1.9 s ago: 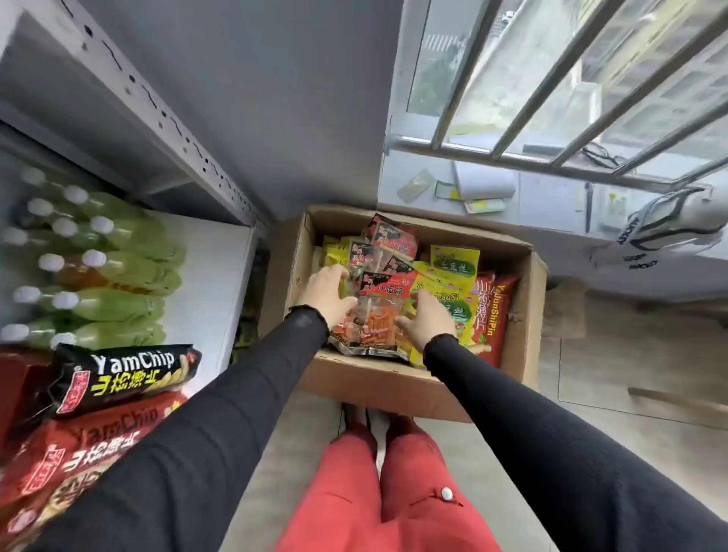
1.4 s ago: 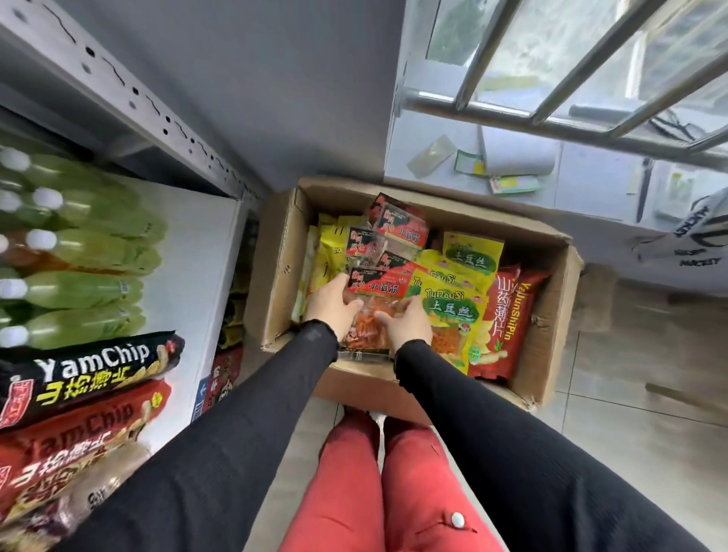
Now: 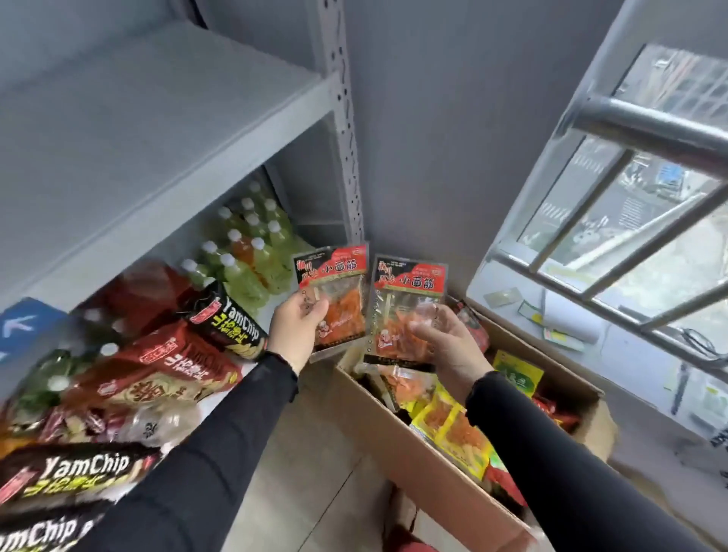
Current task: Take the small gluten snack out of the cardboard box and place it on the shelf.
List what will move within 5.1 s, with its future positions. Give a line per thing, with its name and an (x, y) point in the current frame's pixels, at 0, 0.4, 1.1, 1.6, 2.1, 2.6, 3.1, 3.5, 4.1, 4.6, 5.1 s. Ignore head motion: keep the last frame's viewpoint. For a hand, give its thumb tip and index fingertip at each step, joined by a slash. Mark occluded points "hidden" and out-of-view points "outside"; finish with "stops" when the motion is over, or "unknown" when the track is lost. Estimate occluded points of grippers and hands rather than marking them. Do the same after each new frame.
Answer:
red-topped gluten snack packet: (334, 298) outside hidden hidden outside outside outside outside stops
red-topped gluten snack packet: (405, 313) (48, 415) hidden outside outside outside outside stops
left hand: (326, 299)/(327, 295) outside unknown
right hand: (408, 331)/(411, 315) (30, 475)/(31, 420) unknown

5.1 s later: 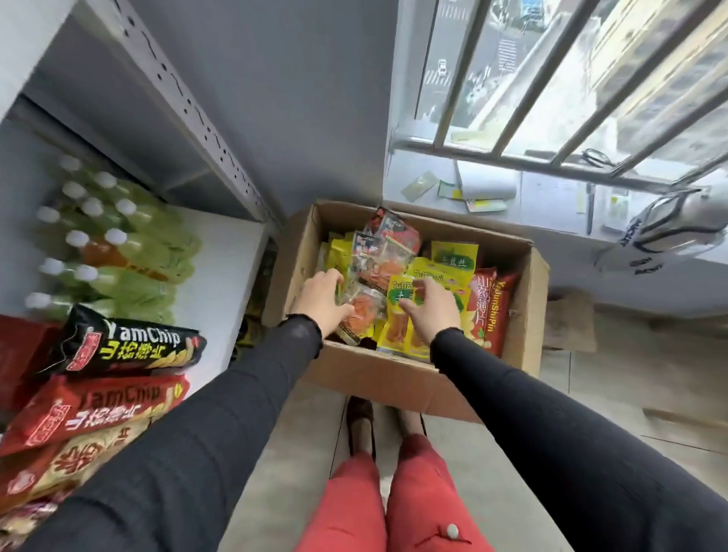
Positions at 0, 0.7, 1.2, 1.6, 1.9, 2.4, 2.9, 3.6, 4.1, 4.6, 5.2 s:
red-topped gluten snack packet: (361, 311) (361, 309) (352, 294) (258, 265) outside hidden hidden hidden hidden hidden hidden
red-topped gluten snack packet: (392, 234) (390, 241) (385, 224) (337, 208) (124, 309) hidden hidden hidden hidden hidden hidden
left hand: (354, 305)/(341, 280) (358, 305)/(341, 293) (343, 298)/(324, 289) (261, 281)/(252, 283) (17, 435)/outside unknown
right hand: (399, 300)/(414, 288) (387, 261)/(423, 255) (399, 235)/(404, 241) (356, 198)/(357, 211) (175, 291)/(172, 284) unknown

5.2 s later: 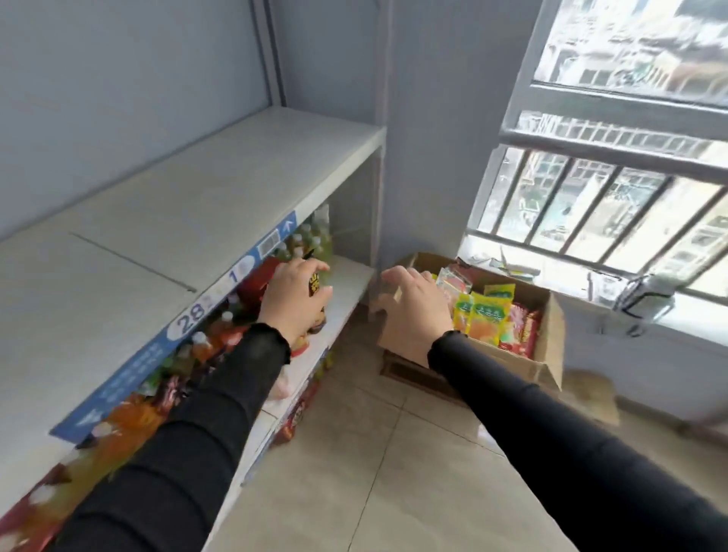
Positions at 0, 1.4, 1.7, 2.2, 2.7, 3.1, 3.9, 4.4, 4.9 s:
red-topped gluten snack packet: hidden (452, 287) (450, 292) (434, 276) (373, 232) (194, 298) outside outside outside
red-topped gluten snack packet: hidden (463, 271) (461, 279) (457, 254) (407, 217) (238, 260) outside outside outside
left hand: (326, 291)/(324, 273) (450, 291)/(432, 281) (446, 296)/(433, 286) (434, 278)/(423, 277) (372, 239)/(369, 240) (202, 316)/(173, 302) outside outside outside
right hand: (385, 295)/(385, 277) (467, 282)/(481, 282) (462, 285)/(472, 293) (465, 256)/(466, 259) (417, 214)/(416, 219) (262, 269)/(254, 230) outside outside outside

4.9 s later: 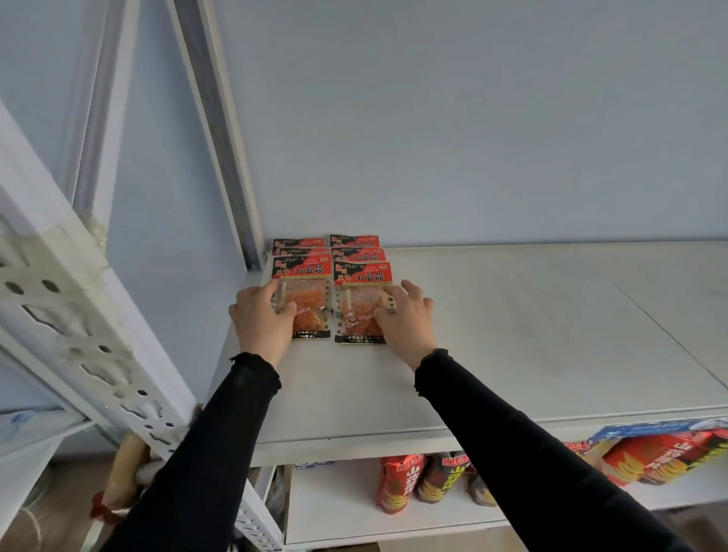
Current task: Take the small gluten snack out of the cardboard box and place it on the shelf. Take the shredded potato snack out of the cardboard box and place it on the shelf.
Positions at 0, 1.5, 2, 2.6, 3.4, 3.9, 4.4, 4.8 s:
yellow-green shredded potato packet: outside outside outside outside outside outside (535, 289) (434, 246)
yellow-green shredded potato packet: outside outside outside outside outside outside (585, 291) (491, 256)
left hand: (291, 302)/(281, 285) outside outside outside outside outside (522, 295)/(516, 286) (428, 247)/(413, 239)
right hand: (385, 310)/(384, 286) outside outside outside outside outside (618, 312)/(617, 299) (511, 270)/(514, 258)

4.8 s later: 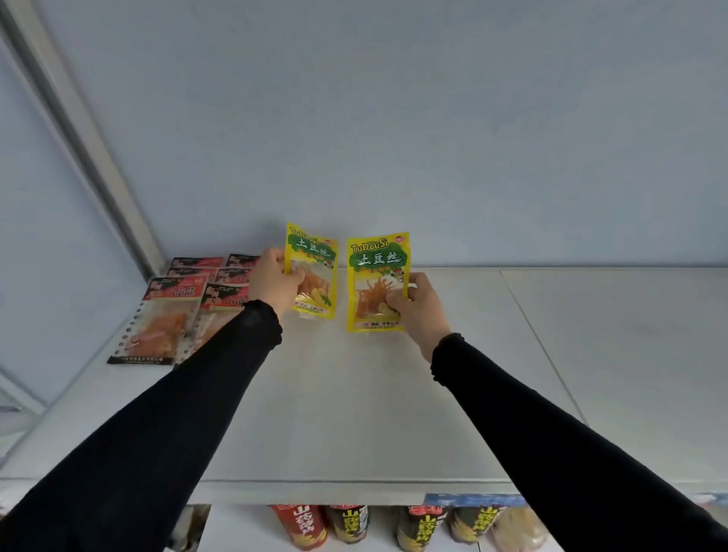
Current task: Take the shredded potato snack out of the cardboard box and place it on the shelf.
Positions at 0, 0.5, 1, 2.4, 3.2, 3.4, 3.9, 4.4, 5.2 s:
yellow-green shredded potato packet: (311, 271) (299, 283) (303, 291) hidden hidden hidden hidden hidden hidden
yellow-green shredded potato packet: (378, 282) (355, 285) (354, 290) hidden hidden hidden hidden hidden hidden
left hand: (304, 272)/(292, 262) (295, 280)/(276, 258) (294, 282)/(283, 261) outside outside outside outside outside outside
right hand: (391, 299)/(394, 285) (365, 288)/(375, 275) (365, 290)/(378, 274) unknown

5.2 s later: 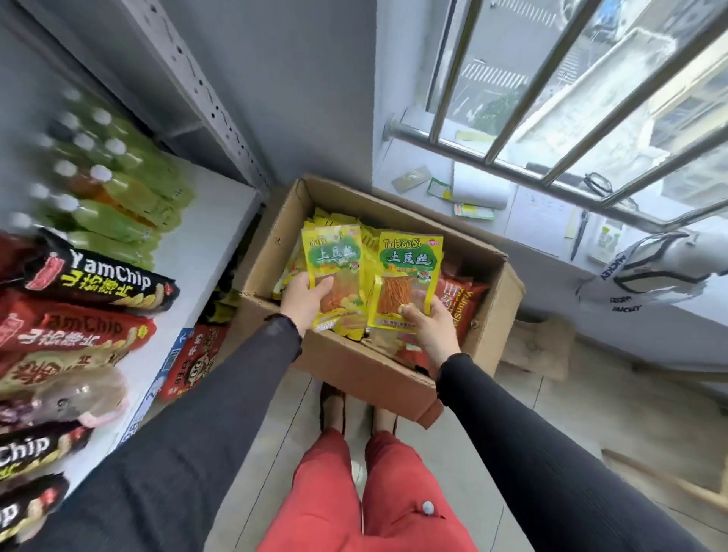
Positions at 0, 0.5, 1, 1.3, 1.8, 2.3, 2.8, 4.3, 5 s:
yellow-green shredded potato packet: (336, 273) outside hidden hidden hidden hidden hidden hidden hidden
yellow-green shredded potato packet: (405, 281) outside hidden hidden hidden outside hidden hidden hidden
left hand: (329, 277)/(329, 285) outside unknown
right hand: (404, 309)/(408, 295) (21, 324)/(16, 301) unknown

